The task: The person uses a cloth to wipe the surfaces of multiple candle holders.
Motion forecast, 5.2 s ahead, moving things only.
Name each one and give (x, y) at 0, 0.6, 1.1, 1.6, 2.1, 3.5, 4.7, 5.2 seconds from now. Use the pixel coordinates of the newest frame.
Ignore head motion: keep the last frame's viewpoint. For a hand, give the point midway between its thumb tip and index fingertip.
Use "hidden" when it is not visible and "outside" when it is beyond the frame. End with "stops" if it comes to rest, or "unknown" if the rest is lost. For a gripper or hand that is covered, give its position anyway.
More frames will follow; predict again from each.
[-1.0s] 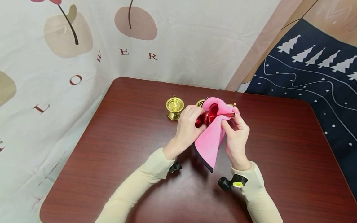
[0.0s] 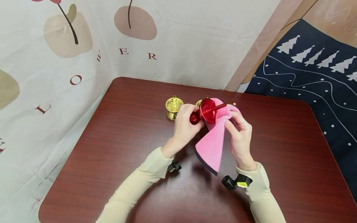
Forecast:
red metal candle holder: (205, 112) (205, 111) (204, 111) (209, 112) (207, 115) (209, 112) (208, 110) (215, 114)
pink cloth with black trim: (214, 138) (213, 133) (217, 134) (215, 142) (223, 140) (213, 144) (210, 142) (213, 142)
left hand: (196, 116) (196, 113) (195, 113) (198, 113) (198, 118) (195, 114) (200, 117) (207, 121)
right hand: (222, 114) (211, 119) (216, 118) (213, 122) (216, 123) (214, 120) (215, 114) (218, 112)

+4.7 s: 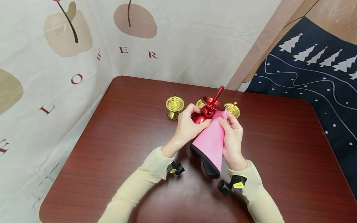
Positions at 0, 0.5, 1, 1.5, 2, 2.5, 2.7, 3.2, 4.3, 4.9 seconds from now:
red metal candle holder: (209, 110) (216, 113) (222, 111) (225, 109) (218, 105) (216, 103) (218, 104) (224, 112) (213, 100) (212, 103)
pink cloth with black trim: (211, 142) (214, 142) (215, 139) (215, 138) (214, 137) (212, 140) (212, 140) (218, 137) (211, 141) (213, 140)
left hand: (201, 116) (207, 121) (209, 119) (206, 115) (202, 112) (200, 112) (201, 112) (203, 117) (196, 109) (197, 112)
right hand: (216, 114) (219, 112) (224, 110) (226, 109) (216, 112) (217, 116) (223, 114) (221, 115) (213, 115) (217, 112)

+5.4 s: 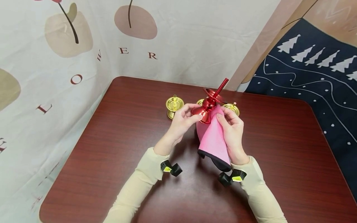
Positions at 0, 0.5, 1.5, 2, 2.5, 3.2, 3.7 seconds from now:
red metal candle holder: (209, 103) (205, 112) (185, 109) (167, 107) (156, 106) (152, 107) (151, 108)
pink cloth with black trim: (213, 139) (213, 142) (225, 135) (249, 144) (259, 149) (266, 154) (266, 154)
left hand: (196, 112) (196, 117) (179, 112) (163, 111) (153, 109) (148, 110) (147, 112)
right hand: (213, 110) (208, 113) (233, 113) (264, 123) (276, 131) (280, 144) (279, 145)

